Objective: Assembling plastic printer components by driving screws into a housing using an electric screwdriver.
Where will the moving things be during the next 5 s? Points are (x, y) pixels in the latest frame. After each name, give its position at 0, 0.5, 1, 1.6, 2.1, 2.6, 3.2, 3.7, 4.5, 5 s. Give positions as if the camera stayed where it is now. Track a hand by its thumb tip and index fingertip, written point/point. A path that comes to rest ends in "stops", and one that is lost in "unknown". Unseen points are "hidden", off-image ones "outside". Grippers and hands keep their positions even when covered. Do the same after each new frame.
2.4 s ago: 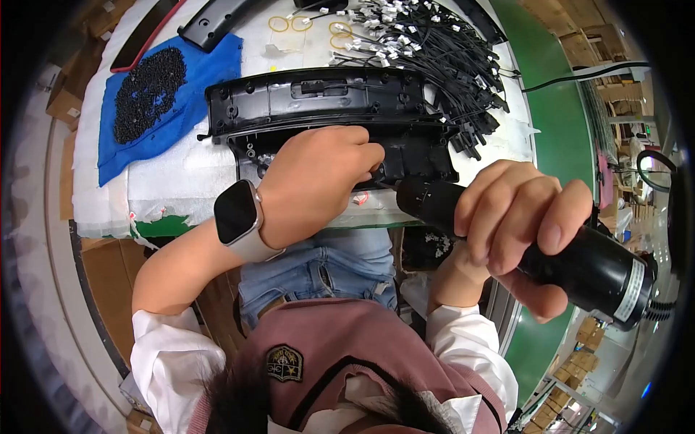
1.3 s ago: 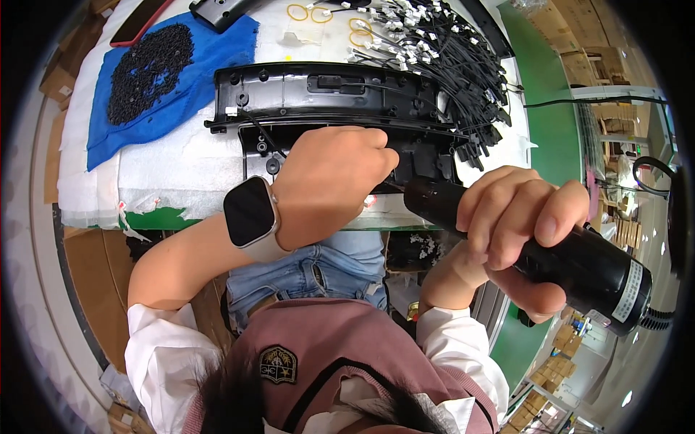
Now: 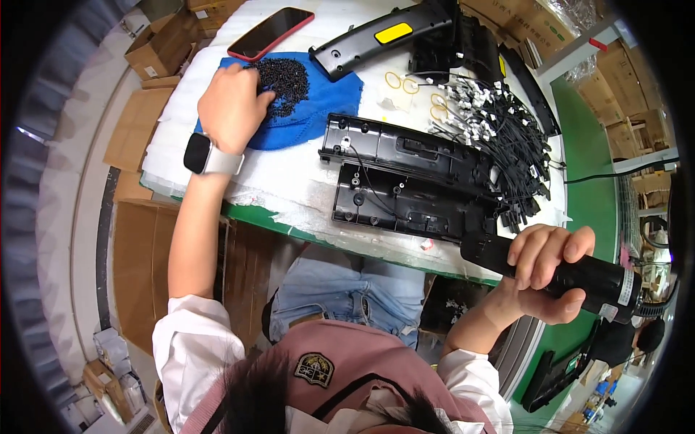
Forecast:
black electric screwdriver: (548, 271) (551, 264) (536, 264) (536, 279) (521, 281) (518, 270) (553, 347) (582, 246) hidden hidden
black plastic housing: (413, 206) (413, 206) (413, 206) (413, 206) (419, 212) (415, 209) (427, 179) (427, 162) (106, 233) (197, 296)
black plastic housing: (407, 152) (407, 152) (407, 152) (407, 152) (407, 152) (407, 152) (407, 152) (436, 140) (112, 215) (199, 286)
black cable with white connector: (369, 187) (369, 187) (369, 187) (369, 187) (369, 187) (369, 187) (327, 147) hidden hidden hidden
left hand: (263, 90)/(255, 83) (269, 71)/(262, 73) (410, 231)/(411, 226) (418, 266)/(424, 242) (401, 241)/(412, 228) (401, 238)/(407, 230) (402, 218)/(405, 206) (399, 160)/(404, 121) (103, 221)/(111, 197) (202, 299)/(204, 305)
right hand: (576, 310)/(575, 247) (578, 310)/(576, 242) (602, 315)/(602, 265) (603, 328)/(604, 277) (528, 361)/(545, 287) (501, 335)/(519, 264) (575, 413)/(591, 381) (583, 224)/(590, 211) (358, 198)/(345, 180) (253, 171)/(270, 176)

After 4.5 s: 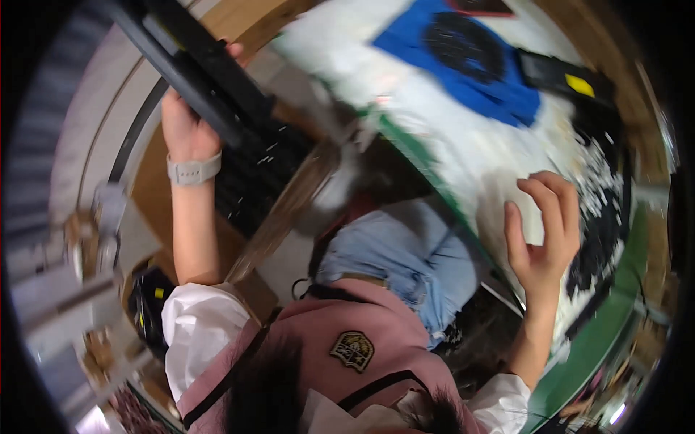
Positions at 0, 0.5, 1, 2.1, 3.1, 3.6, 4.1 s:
black plastic housing: (185, 81) (224, 198) hidden hidden hidden hidden hidden
black plastic housing: (206, 63) (231, 188) hidden hidden hidden hidden hidden
black plastic housing with yellow sticker: (567, 82) (567, 82) (567, 82) (570, 76) (517, 194) (524, 237) (521, 249)
black plastic housing: hidden hidden hidden hidden (615, 104) (544, 198) (534, 203)
left hand: (187, 65)/(218, 42) (229, 203)/(226, 209) (310, 201)/(309, 197) (533, 71)/(539, 37) (492, 161)/(525, 143) (521, 198)/(554, 193) (509, 76)/(509, 67)
right hand: (518, 203)/(526, 183) (413, 109)/(430, 126) (424, 112)/(438, 131) (544, 135)/(550, 138) (626, 116)/(627, 117) (578, 224)/(582, 210) (607, 250)/(616, 238)

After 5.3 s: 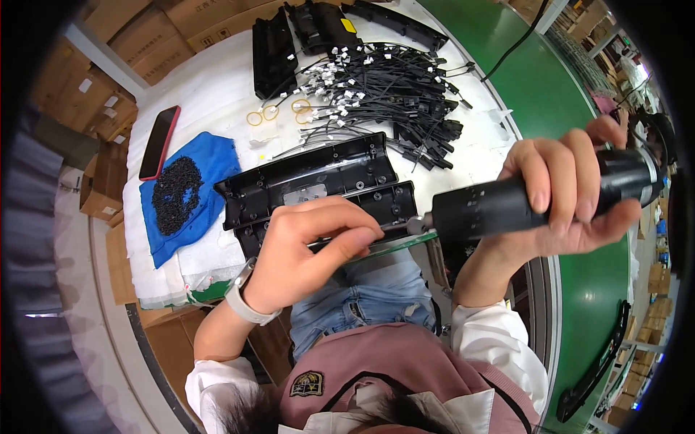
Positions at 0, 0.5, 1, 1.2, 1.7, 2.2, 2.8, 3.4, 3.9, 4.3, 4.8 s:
black electric screwdriver: (538, 197) (523, 218) (563, 243) (560, 252) (541, 230) (469, 220) (364, 213) (290, 208) (357, 229) (336, 233) (361, 215)
black cable with white connector: hidden hidden (475, 71) (464, 68) hidden hidden hidden hidden hidden hidden (227, 200)
left hand: (365, 235)/(368, 233) (367, 240)/(369, 229) (468, 96)/(471, 91) (458, 97)/(459, 94) (343, 27)/(363, 9) (311, 196)/(310, 190) (311, 194)/(308, 192) (311, 195)/(309, 192) (181, 193)/(172, 195) (177, 186)/(177, 183) (254, 228)/(262, 221)
right hand: (636, 221)/(618, 130) (605, 250)/(591, 168) (614, 270)/(609, 220) (610, 278)/(607, 229) (600, 243)/(589, 196) (522, 283)/(497, 170) (311, 281)/(302, 184) (269, 241)/(272, 186) (375, 298)/(372, 175) (333, 303)/(331, 182) (422, 362)/(373, 183)

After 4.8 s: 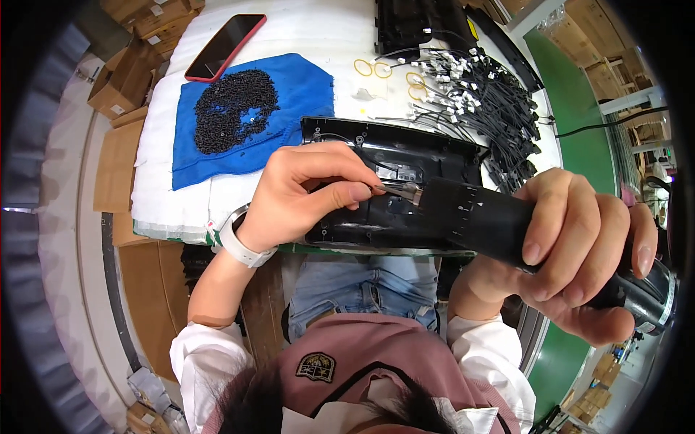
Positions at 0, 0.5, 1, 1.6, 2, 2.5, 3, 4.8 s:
black electric screwdriver: (532, 239) (519, 237) (523, 219) (495, 209) (509, 207) (549, 262) (559, 283) (559, 288)
black cable with white connector: (358, 146) (358, 146) (366, 152) (367, 161) (366, 155) (358, 148) stops
left hand: (361, 189)/(373, 185) (369, 196)/(378, 190) (359, 167)/(360, 160) (367, 178)/(364, 170) (365, 176)/(363, 171) (410, 240)/(417, 230) (417, 261)/(427, 252) (501, 68)/(526, 72)
right hand: (607, 349)/(637, 261) (602, 337)/(624, 232) (529, 265)/(540, 168) (461, 232)/(486, 157) (418, 206)/(454, 153) (610, 316)/(618, 261) (599, 329)/(607, 279) (593, 323)/(599, 279)

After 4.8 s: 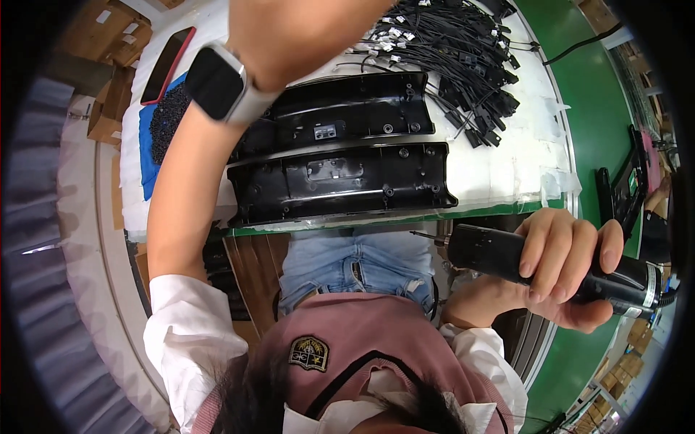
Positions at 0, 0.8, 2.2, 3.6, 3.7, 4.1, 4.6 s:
black electric screwdriver: (548, 266) (546, 288) (313, 108) (447, 206) (454, 237) (434, 216) (468, 154)
black cable with white connector: hidden (255, 101) (315, 177) (293, 178) stops
left hand: outside (205, 116)/(211, 113) (324, 178)/(318, 174) (187, 106)/(179, 104) (186, 110)/(179, 108) (176, 102)/(174, 104) (175, 103)/(171, 105)
right hand: (601, 326)/(613, 254) (568, 355)/(587, 269) (411, 287)/(323, 57) (491, 294)/(460, 88) (472, 326)/(458, 122) (446, 305)/(430, 95) (566, 217)/(450, 24)

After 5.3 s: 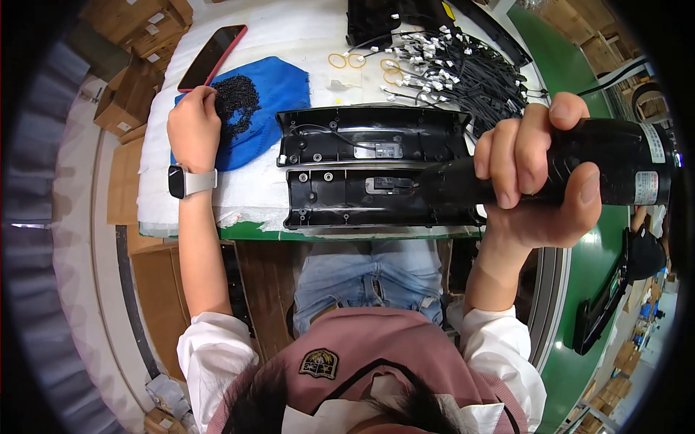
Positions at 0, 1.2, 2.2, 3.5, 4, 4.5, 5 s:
black electric screwdriver: (543, 171) (515, 163) (496, 109) (466, 87) (455, 73) (449, 71) (510, 94)
left hand: (210, 92)/(210, 91) (354, 189)/(359, 175) (358, 177)/(360, 146) (355, 173)/(356, 158) unknown
right hand: (608, 181)/(553, 91) (622, 181)/(589, 108) (532, 94)/(456, 36) (414, 98)/(407, 65) (397, 99)/(396, 65) (376, 88)/(381, 52) (466, 104)/(449, 61)

